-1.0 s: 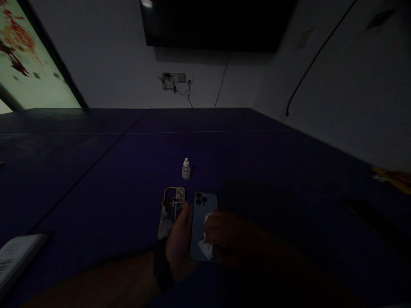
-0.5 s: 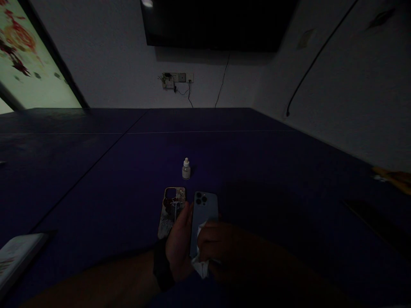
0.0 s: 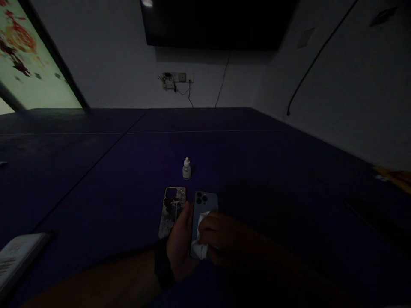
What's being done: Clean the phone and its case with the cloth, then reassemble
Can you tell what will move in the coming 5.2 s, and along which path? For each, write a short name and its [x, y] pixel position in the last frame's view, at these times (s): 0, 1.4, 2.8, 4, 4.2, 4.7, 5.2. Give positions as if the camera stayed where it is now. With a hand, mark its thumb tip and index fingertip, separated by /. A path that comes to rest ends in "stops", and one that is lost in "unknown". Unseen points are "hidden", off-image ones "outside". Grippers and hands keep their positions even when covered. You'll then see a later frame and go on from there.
white cleaning cloth: [200, 241] [207, 231] [208, 240] [206, 242] [204, 265] [200, 249] [208, 234]
right hand: [211, 248]/[204, 253] [215, 239]/[207, 242] [215, 246]/[211, 250] [212, 251]/[209, 256] [213, 269]/[212, 270] [211, 255]/[206, 260] [215, 240]/[210, 244]

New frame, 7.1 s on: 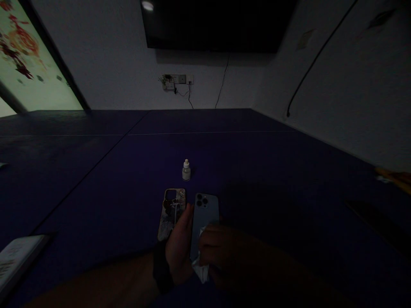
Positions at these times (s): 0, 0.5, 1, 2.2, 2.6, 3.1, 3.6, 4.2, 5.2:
white cleaning cloth: [201, 265] [200, 262] [202, 250] [199, 264] [199, 269] [207, 247] [207, 207] [211, 202] [226, 188]
left hand: [195, 203]/[207, 222] [195, 203]/[210, 220] [195, 203]/[215, 215] [194, 204]/[213, 218] [194, 203]/[217, 216] [195, 203]/[212, 213] [195, 200]/[215, 201] [195, 204]/[216, 206] [190, 202]/[217, 210]
right hand: [208, 270]/[207, 273] [208, 266]/[205, 270] [211, 259]/[205, 259] [209, 266]/[205, 270] [210, 274]/[208, 273] [214, 252]/[210, 254] [214, 215]/[203, 214] [219, 212]/[207, 209] [229, 191]/[226, 190]

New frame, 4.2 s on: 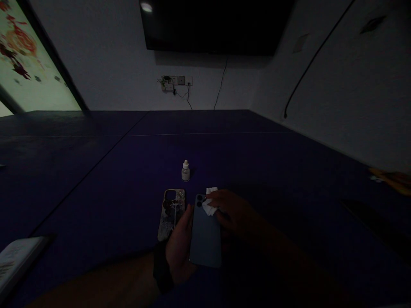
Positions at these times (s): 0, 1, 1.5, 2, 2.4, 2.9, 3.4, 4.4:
blue smartphone: [206, 231] [218, 246] hidden [253, 228] [225, 222] [218, 226] [222, 262] [222, 262]
white cleaning cloth: [211, 202] [225, 188] [231, 195] [231, 195] [231, 195] [231, 195] [223, 194] [207, 201]
left hand: [195, 204]/[215, 206] [190, 203]/[216, 210] [190, 192]/[208, 184] [190, 191]/[190, 187] [186, 210]/[170, 200] [189, 215]/[170, 200] [181, 205]/[168, 192] [202, 220]/[200, 199]
right hand: [219, 212]/[206, 209] [228, 191]/[224, 191] [196, 228]/[195, 196] [202, 211]/[203, 193] [202, 217]/[204, 202] [197, 220]/[204, 208] [220, 201]/[215, 185] [215, 189]/[213, 185]

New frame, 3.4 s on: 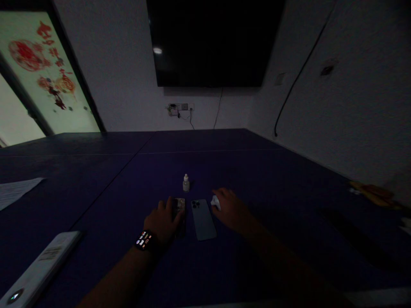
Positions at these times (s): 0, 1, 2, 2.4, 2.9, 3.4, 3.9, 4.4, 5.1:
white cleaning cloth: [216, 202] [202, 206] [195, 205] [195, 209] [196, 208] [195, 211] stops
left hand: [182, 210]/[172, 201] [197, 219]/[197, 205] [191, 211]/[190, 213] [192, 213]/[186, 201] [190, 210]/[186, 194] [191, 211]/[189, 198] [195, 217]/[192, 210] [194, 221]/[189, 214] [189, 209]/[177, 213]
right hand: [213, 207]/[210, 195] [208, 196]/[207, 194] [203, 210]/[212, 192] [199, 210]/[202, 191] [200, 209]/[200, 192] [200, 207]/[200, 195] [200, 209]/[199, 197] [201, 210]/[198, 199] [202, 209]/[197, 201]

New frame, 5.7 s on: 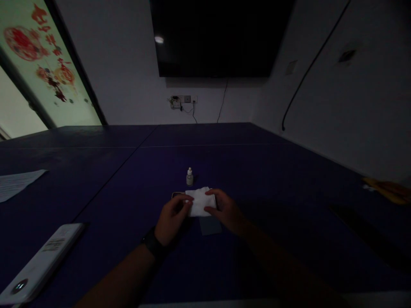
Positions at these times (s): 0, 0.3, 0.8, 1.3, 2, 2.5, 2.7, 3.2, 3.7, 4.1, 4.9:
blue smartphone: [209, 222] [209, 222] [209, 222] [209, 222] [209, 222] [213, 215] [213, 215] [208, 213] [205, 212] [197, 209] [203, 202]
patterned phone case: [178, 195] [178, 195] [178, 195] [178, 195] [177, 204] [209, 214] [209, 214] [209, 213] [204, 212] [196, 208] [203, 200]
white cleaning cloth: [201, 202] [201, 203] [206, 180] stops
left hand: [193, 204]/[193, 201] [192, 205]/[193, 209] [182, 196]/[184, 201] [181, 200]/[180, 198] [190, 210]/[181, 198] [206, 212]/[207, 203] [206, 213]/[208, 208] [201, 205]/[206, 210] [206, 207]/[209, 209] [200, 202]/[193, 196] [202, 207]/[202, 194]
right hand: [205, 207]/[204, 196] [206, 204]/[205, 204] [209, 179]/[210, 180] [210, 177]/[213, 174] [209, 196]/[208, 199] [207, 201]/[210, 209] [208, 204]/[210, 210] [209, 208]/[210, 208] [205, 208]/[206, 207] [201, 203]/[205, 195] [210, 196]/[206, 193]

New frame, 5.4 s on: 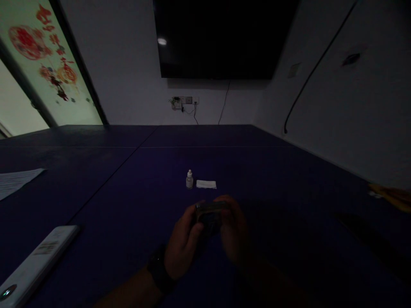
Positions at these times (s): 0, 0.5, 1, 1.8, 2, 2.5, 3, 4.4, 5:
blue smartphone: [211, 214] [204, 226] [209, 229] [210, 227] [211, 227] [217, 207] [197, 204] [203, 214] [209, 218]
patterned phone case: [211, 214] [204, 226] [209, 229] [210, 227] [210, 227] [217, 207] [197, 204] [203, 214] [209, 218]
left hand: [203, 220]/[205, 203] [187, 232]/[199, 218] [189, 238]/[197, 222] [192, 232]/[204, 228] [194, 230]/[205, 229] [214, 221]/[209, 220] [195, 209]/[191, 198] [204, 220]/[205, 216] [210, 226]/[210, 217]
right hand: [224, 209]/[213, 206] [220, 235]/[206, 221] [216, 238]/[207, 225] [216, 230]/[211, 224] [218, 231]/[211, 223] [244, 193]/[234, 193] [214, 204]/[214, 191] [212, 218]/[213, 206] [208, 219]/[209, 218]

